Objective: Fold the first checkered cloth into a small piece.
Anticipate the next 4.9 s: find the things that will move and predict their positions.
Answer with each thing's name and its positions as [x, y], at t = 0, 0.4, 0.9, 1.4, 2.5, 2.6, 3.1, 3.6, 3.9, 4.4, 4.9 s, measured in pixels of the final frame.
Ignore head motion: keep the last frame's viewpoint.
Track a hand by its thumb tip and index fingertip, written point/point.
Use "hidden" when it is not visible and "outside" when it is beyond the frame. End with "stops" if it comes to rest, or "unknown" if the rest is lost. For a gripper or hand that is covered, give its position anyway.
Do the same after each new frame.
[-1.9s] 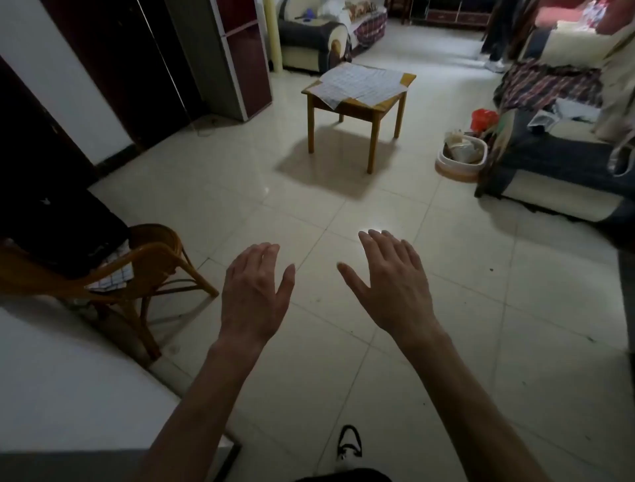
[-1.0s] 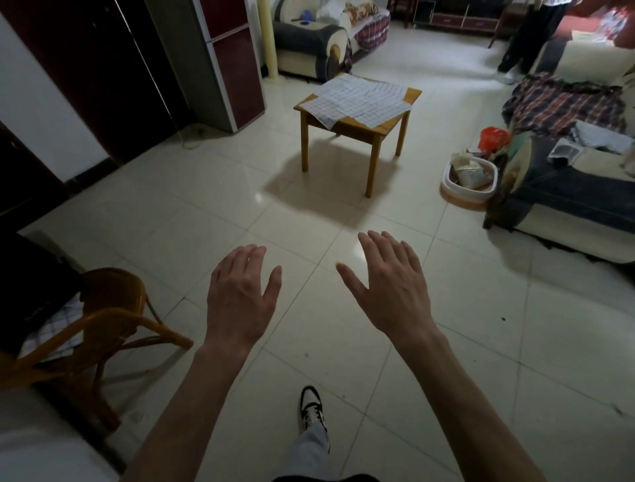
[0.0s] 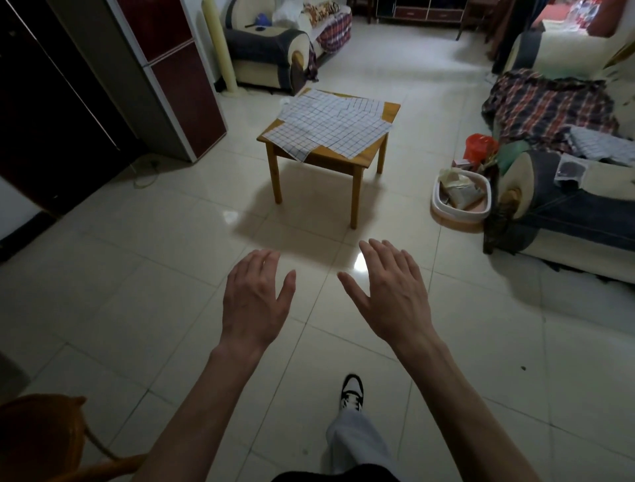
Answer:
left hand: [289, 272]/[273, 257] [335, 185]/[319, 180] [359, 132]/[347, 128] [370, 85]/[360, 86] [392, 55]/[379, 58] [391, 53]/[378, 57] [379, 53]/[367, 58] [369, 55]/[358, 61] [369, 64]/[359, 71] [367, 87]/[359, 96] [361, 119]/[352, 127]
right hand: [343, 273]/[365, 246] [378, 180]/[393, 168] [396, 128]/[409, 121] [397, 83]/[408, 81] [413, 44]/[414, 44] [412, 43]/[412, 42] [394, 39]/[391, 38] [382, 44]/[377, 45] [378, 53]/[371, 53] [371, 77]/[363, 79] [359, 113]/[349, 111]

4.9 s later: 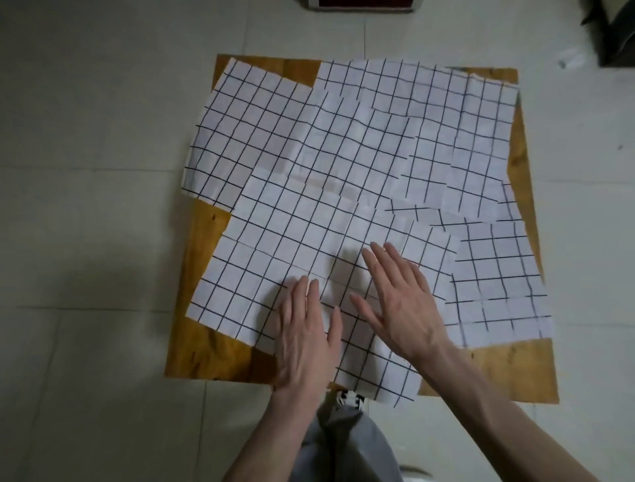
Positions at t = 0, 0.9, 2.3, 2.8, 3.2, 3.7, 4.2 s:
white checkered cloth: [322, 278] [328, 287] [326, 290] [318, 265] [320, 210] [330, 240] [332, 252]
left hand: [334, 306]/[313, 282] [319, 326]/[316, 299] [278, 298]/[278, 298] [260, 264]/[265, 251] [251, 199]/[246, 189] [252, 289]/[269, 284] [288, 309]/[286, 291]
right hand: [355, 292]/[369, 249] [355, 288]/[350, 268] [352, 285]/[354, 283] [349, 253]/[351, 253] [371, 180]/[372, 179] [379, 282]/[365, 262] [350, 304]/[355, 274]

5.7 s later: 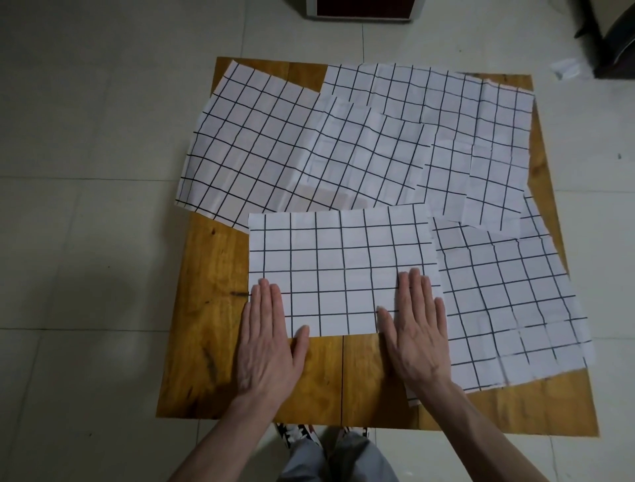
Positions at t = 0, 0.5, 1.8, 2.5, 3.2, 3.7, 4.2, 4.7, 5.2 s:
white checkered cloth: [344, 270] [343, 271] [310, 266] [287, 275] [289, 275] [317, 264] [314, 272] [308, 274] [308, 274]
left hand: [302, 323]/[270, 288] [341, 333]/[335, 295] [289, 334]/[267, 298] [259, 347]/[256, 309] [318, 369]/[319, 336] [283, 353]/[280, 321] [302, 339]/[291, 302] [303, 351]/[285, 309] [291, 357]/[267, 313]
right hand: [386, 309]/[409, 275] [423, 312]/[456, 297] [314, 310]/[311, 304] [254, 320]/[253, 314] [320, 314]/[315, 283] [327, 334]/[328, 302] [312, 342]/[309, 302] [308, 360]/[309, 315] [352, 350]/[357, 306]

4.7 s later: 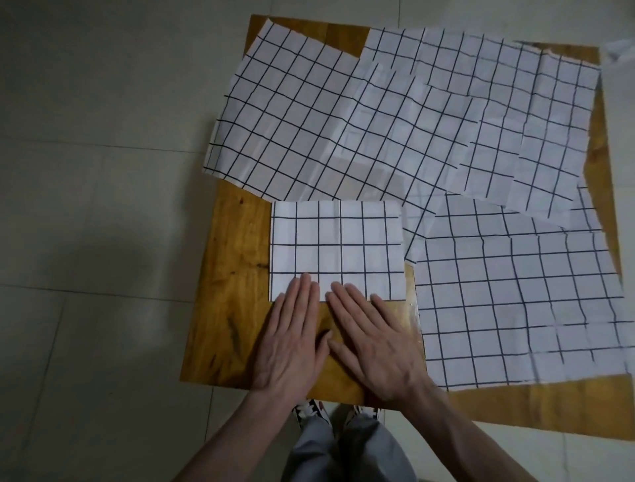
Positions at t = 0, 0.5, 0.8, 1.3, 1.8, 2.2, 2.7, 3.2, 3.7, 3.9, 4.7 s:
white checkered cloth: [338, 250] [338, 251] [336, 251] [337, 252] [336, 251] [341, 253] [363, 255] [340, 257] [327, 258] [329, 258] [336, 267]
left hand: [329, 328]/[311, 285] [316, 334]/[293, 288] [317, 331]/[293, 289] [324, 331]/[311, 292] [326, 333]/[312, 292] [341, 324]/[323, 289] [369, 312]/[356, 273] [325, 316]/[306, 275] [314, 317]/[305, 271] [313, 314]/[307, 280] [310, 314]/[301, 284]
right hand: [334, 337]/[337, 293] [381, 331]/[388, 287] [376, 327]/[385, 286] [382, 279]/[412, 264] [379, 276]/[402, 262] [390, 280]/[395, 271] [417, 278]/[412, 272] [366, 287]/[358, 263] [314, 295]/[313, 270] [312, 300]/[318, 269] [347, 265]/[361, 251]

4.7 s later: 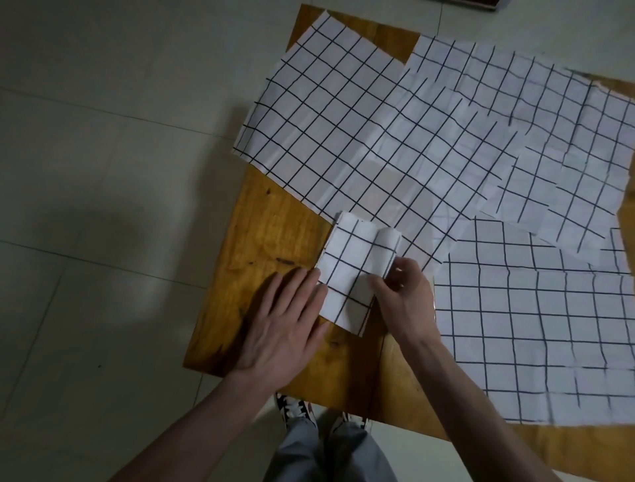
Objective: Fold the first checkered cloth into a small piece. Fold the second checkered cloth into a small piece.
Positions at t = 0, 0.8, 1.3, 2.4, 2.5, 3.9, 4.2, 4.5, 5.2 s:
white checkered cloth: [357, 272] [369, 258] [366, 258] [349, 288] [343, 294] [276, 319] stops
white checkered cloth: [538, 324] [538, 324] [538, 324] [538, 324] [538, 324] [538, 324] [538, 324] [538, 324] [526, 333]
left hand: [326, 317]/[317, 285] [342, 324]/[340, 285] [344, 324]/[335, 279] [327, 303]/[311, 273] [324, 300]/[308, 271] [258, 328]/[259, 285] [310, 314]/[311, 280] [382, 325]/[378, 292] [484, 335]/[475, 302]
right hand: [370, 273]/[385, 260] [377, 315]/[375, 291] [354, 331]/[366, 285] [377, 289]/[385, 262] [367, 303]/[375, 278] [280, 344]/[290, 299] [324, 327]/[339, 289] [424, 322]/[439, 291] [496, 354]/[500, 325]

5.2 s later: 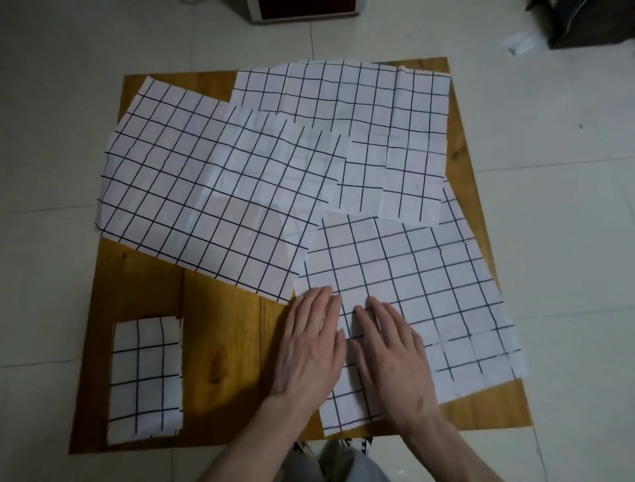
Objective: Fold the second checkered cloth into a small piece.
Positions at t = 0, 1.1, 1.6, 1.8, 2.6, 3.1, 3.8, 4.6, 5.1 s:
white checkered cloth: [407, 306] [394, 301] [370, 222] [351, 137] [331, 242] [334, 278] stops
left hand: [339, 327]/[334, 296] [343, 301]/[343, 297] [291, 174]/[302, 162] [225, 76]/[255, 40] [246, 327]/[269, 296] [265, 370]/[273, 348] [314, 397]/[302, 353] [274, 396]/[263, 354] [275, 396]/[262, 353]
right hand: [357, 340]/[364, 310] [428, 298]/[426, 294] [457, 155]/[448, 147] [490, 51]/[479, 40] [389, 306]/[372, 281] [380, 353]/[371, 328] [308, 408]/[318, 352] [385, 385]/[402, 338] [396, 373]/[422, 334]

